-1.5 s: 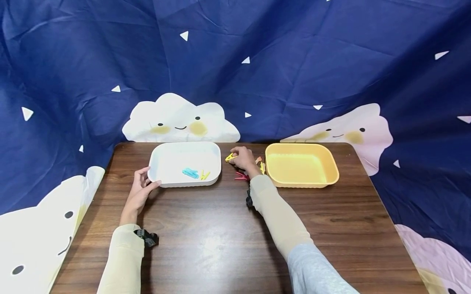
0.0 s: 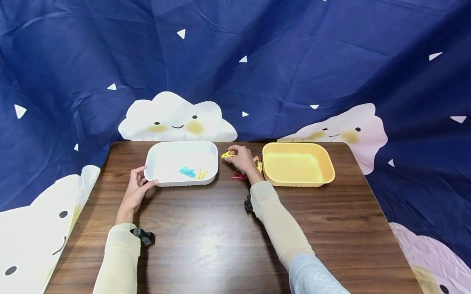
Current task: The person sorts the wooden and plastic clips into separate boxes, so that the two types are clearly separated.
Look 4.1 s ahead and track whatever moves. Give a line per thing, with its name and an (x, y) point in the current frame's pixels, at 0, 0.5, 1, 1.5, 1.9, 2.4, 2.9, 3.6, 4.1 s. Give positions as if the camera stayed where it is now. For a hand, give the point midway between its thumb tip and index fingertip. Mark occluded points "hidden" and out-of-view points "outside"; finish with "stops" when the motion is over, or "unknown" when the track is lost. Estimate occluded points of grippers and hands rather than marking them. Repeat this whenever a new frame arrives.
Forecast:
yellow plastic clip: (227, 154) (227, 152) (223, 152) (217, 155) (208, 160) (203, 164) (197, 167) (196, 174) (196, 174)
right hand: (232, 154) (231, 151) (226, 151) (220, 154) (212, 160) (206, 163) (200, 167) stops

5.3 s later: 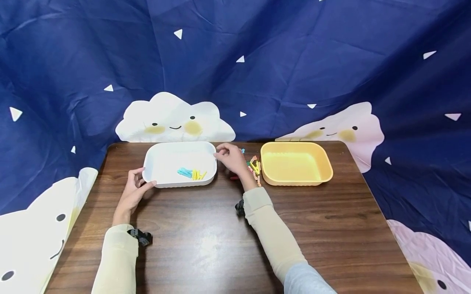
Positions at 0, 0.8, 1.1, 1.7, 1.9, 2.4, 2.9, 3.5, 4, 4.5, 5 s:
blue plastic clip: (242, 151) (242, 151) (239, 153) (240, 152) (240, 152) (240, 152) (240, 152) (240, 152) (240, 150) (235, 150) (230, 150)
right hand: (221, 151) (243, 146) (245, 146) (246, 149) (247, 149) (247, 151) (247, 152) (248, 151) (247, 149) (243, 149) (237, 148)

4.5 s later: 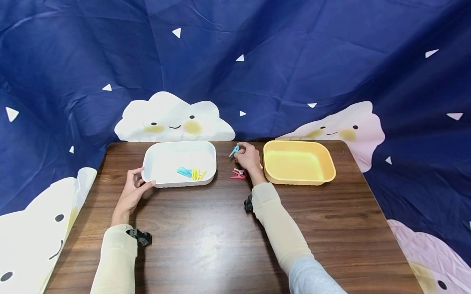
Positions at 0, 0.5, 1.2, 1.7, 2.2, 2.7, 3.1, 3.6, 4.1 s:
blue plastic clip: (235, 150) (230, 150) (217, 152) (210, 155) (205, 154) (196, 156) (192, 158) hidden hidden
right hand: (242, 149) (237, 148) (224, 150) (217, 154) (211, 152) (202, 154) (198, 156) (196, 158) (195, 157)

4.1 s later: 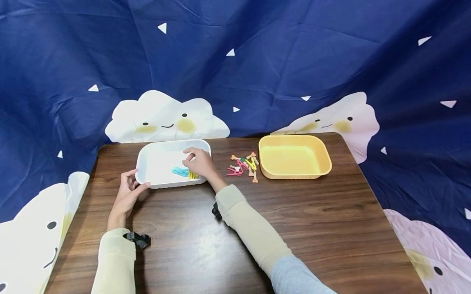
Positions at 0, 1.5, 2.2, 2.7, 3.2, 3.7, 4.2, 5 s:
red plastic clip: (241, 163) hidden (240, 161) (240, 162) (239, 162) (239, 161) (234, 158) (217, 154)
right hand: (189, 156) (224, 152) (241, 157) (243, 160) (243, 162) (242, 161) (239, 159) (221, 155)

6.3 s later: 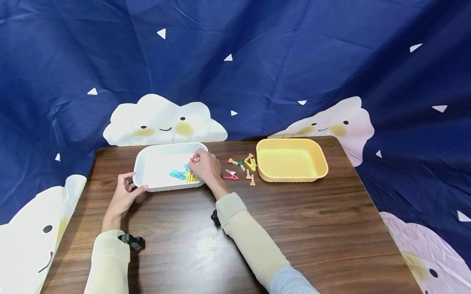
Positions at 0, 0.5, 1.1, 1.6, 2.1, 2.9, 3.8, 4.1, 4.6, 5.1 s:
red plastic clip: (194, 161) (184, 177) stops
red plastic clip: (231, 176) (231, 176) (231, 176) (231, 176) (231, 176) (230, 175) (230, 173) (229, 171) (227, 166) (224, 162)
right hand: (198, 161) (191, 163) (194, 161) (207, 158) (221, 161) (234, 176) (234, 173) (234, 171) (233, 167) (229, 163)

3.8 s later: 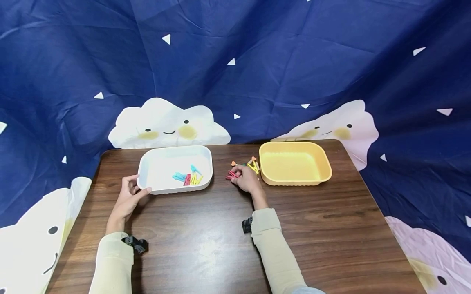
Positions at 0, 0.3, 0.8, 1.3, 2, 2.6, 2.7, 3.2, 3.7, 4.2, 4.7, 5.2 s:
red plastic clip: (233, 176) (232, 173) (230, 169) (227, 165) (215, 163) (201, 166) (201, 166) (191, 170) (192, 182) stops
right hand: (237, 176) (237, 174) (236, 169) (232, 166) (221, 163) (208, 165) (207, 165) (197, 170) (196, 172) (211, 165) (237, 160) (246, 160)

